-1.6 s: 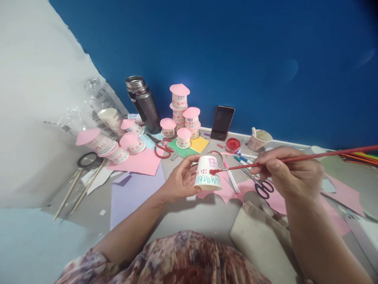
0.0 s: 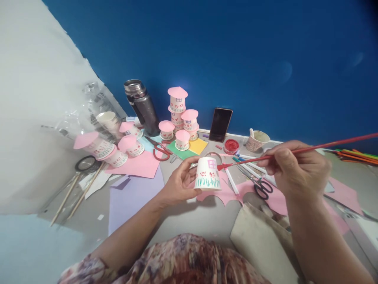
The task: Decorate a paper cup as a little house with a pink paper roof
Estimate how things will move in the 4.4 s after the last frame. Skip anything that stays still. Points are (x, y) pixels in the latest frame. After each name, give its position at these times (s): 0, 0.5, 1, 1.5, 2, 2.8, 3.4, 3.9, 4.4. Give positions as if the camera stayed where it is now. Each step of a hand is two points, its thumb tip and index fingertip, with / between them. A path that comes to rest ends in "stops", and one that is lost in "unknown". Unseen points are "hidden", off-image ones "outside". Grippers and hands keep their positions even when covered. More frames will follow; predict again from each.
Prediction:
long red paintbrush: (299, 151) (299, 143) (294, 147) (293, 147) (297, 144) (297, 146) (301, 147) stops
right hand: (275, 146)/(268, 156) (271, 139)/(268, 149) (265, 145)/(262, 156) (263, 147)/(259, 157) (273, 142)/(267, 155) (268, 145)/(262, 157) (273, 145)/(266, 157) (274, 144)/(268, 156) (275, 143)/(269, 156)

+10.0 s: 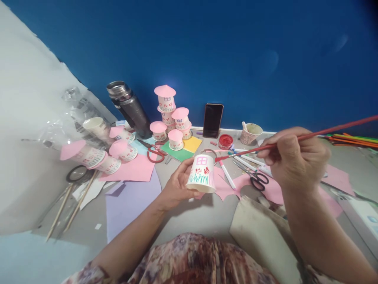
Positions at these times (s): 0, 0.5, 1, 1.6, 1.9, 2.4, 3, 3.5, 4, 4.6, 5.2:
white paper cup with drawn window and grass: (201, 174) (197, 169) (197, 165) (191, 162) (191, 163) (201, 167) (200, 169) (184, 158) (177, 170) (177, 169) (178, 167)
long red paintbrush: (301, 138) (314, 133) (309, 126) (241, 116) (234, 111) stops
left hand: (203, 196)/(199, 160) (198, 187)/(194, 156) (197, 178)/(188, 154) (192, 175)/(189, 151) (192, 177)/(189, 152) (201, 183)/(193, 156) (200, 185)/(196, 156) (180, 168)/(176, 147) (175, 178)/(178, 166) (174, 175)/(170, 157) (194, 185)/(198, 168)
right hand: (281, 131)/(268, 145) (279, 130)/(262, 138) (263, 126)/(257, 136) (231, 123)/(232, 130) (230, 120)/(235, 118) (232, 172)/(229, 171) (233, 177)/(229, 181) (234, 177)/(230, 181) (234, 178)/(231, 182) (233, 178)/(230, 182) (230, 178)/(231, 177)

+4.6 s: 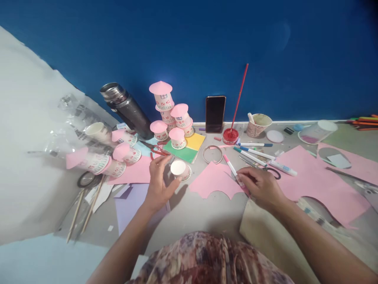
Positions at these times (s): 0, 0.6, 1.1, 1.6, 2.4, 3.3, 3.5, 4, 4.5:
metal ring: (213, 155) (213, 155) (213, 155) (213, 149) (209, 192) (210, 188) stops
scalloped pink paper scrap: (216, 181) (216, 181) (223, 186) (220, 187) (216, 194) stops
left hand: (178, 176)/(172, 157) (199, 186)/(201, 169) (214, 197)/(218, 187) (207, 165)/(211, 167) (204, 203)/(208, 204) (200, 202)/(205, 196) (200, 202)/(206, 199) stops
right hand: (240, 175)/(238, 179) (237, 174)/(238, 173) (241, 173)/(243, 172) (240, 172)/(243, 172) (227, 200)/(232, 204) (229, 200)/(232, 203) (229, 200)/(232, 203) (230, 199)/(233, 203) (232, 201)/(220, 197)

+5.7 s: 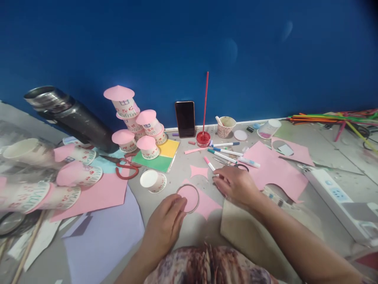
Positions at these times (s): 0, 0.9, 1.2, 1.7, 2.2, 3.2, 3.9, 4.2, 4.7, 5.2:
white marker with pink cap: (211, 166) (211, 166) (214, 171) (210, 169) (206, 169) (209, 168) (206, 199) (210, 202) (222, 174) (220, 175)
left hand: (181, 210)/(186, 200) (183, 214)/(181, 197) (191, 214)/(180, 189) (189, 212)/(178, 189) (191, 214)/(176, 187) (188, 213)/(177, 189) (189, 206)/(193, 203) (191, 209)/(196, 216) (172, 215)/(176, 212) (194, 209)/(185, 189)
right hand: (216, 178)/(213, 177) (219, 177)/(221, 177) (220, 178)/(220, 177) (218, 179)/(219, 179) (218, 180)/(221, 179) (219, 180)/(220, 182) (208, 201)/(204, 199) (209, 194)/(206, 198) (217, 169)/(221, 174) (214, 171)/(218, 178)

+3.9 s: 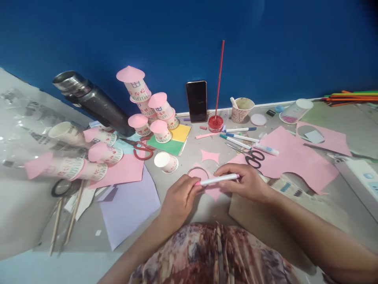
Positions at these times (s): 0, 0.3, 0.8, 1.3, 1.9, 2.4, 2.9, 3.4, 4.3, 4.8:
white marker with pink cap: (216, 180) (220, 182) (235, 156) (233, 158) (210, 151) (203, 153) (225, 179) (225, 187) (218, 202) (209, 209)
left hand: (199, 185)/(203, 183) (201, 188)/(205, 195) (183, 192)/(187, 190) (204, 189)/(196, 171) (202, 187)/(195, 172) (202, 186)/(195, 171) (202, 185)/(195, 172) (199, 186)/(197, 173) (191, 188)/(197, 173) (191, 189)/(197, 173)
right hand: (218, 183)/(214, 180) (219, 176)/(216, 179) (229, 153)/(233, 158) (226, 155)/(229, 162) (206, 151)/(208, 157) (200, 155)/(200, 160) (220, 179)/(218, 184) (220, 185)/(218, 194) (211, 202)/(209, 202) (202, 208)/(198, 208)

